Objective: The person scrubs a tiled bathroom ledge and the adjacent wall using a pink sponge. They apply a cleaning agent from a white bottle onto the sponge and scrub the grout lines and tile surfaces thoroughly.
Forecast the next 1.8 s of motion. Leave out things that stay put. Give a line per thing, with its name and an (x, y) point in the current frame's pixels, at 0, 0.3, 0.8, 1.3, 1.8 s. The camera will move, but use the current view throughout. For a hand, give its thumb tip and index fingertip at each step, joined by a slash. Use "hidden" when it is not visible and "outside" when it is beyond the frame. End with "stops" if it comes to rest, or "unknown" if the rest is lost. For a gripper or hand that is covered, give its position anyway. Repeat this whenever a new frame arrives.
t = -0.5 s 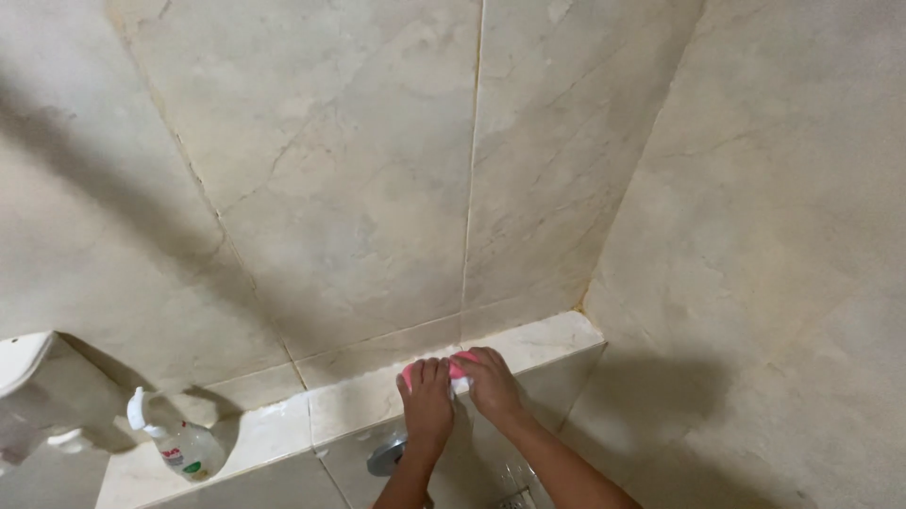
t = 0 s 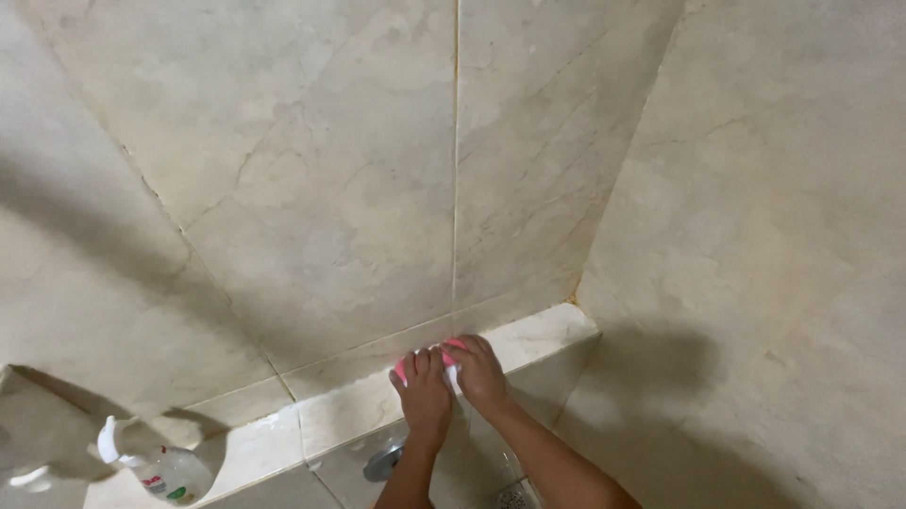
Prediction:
pink sponge: (433, 361) (434, 365) (440, 364) (437, 360) (452, 365)
left hand: (440, 374)/(434, 350) (438, 383)/(437, 354) (446, 377)/(443, 353) (446, 373)/(441, 347) (458, 382)/(454, 353)
right hand: (465, 361)/(445, 345) (469, 367)/(450, 350) (474, 363)/(456, 348) (473, 360)/(454, 341) (493, 367)/(469, 349)

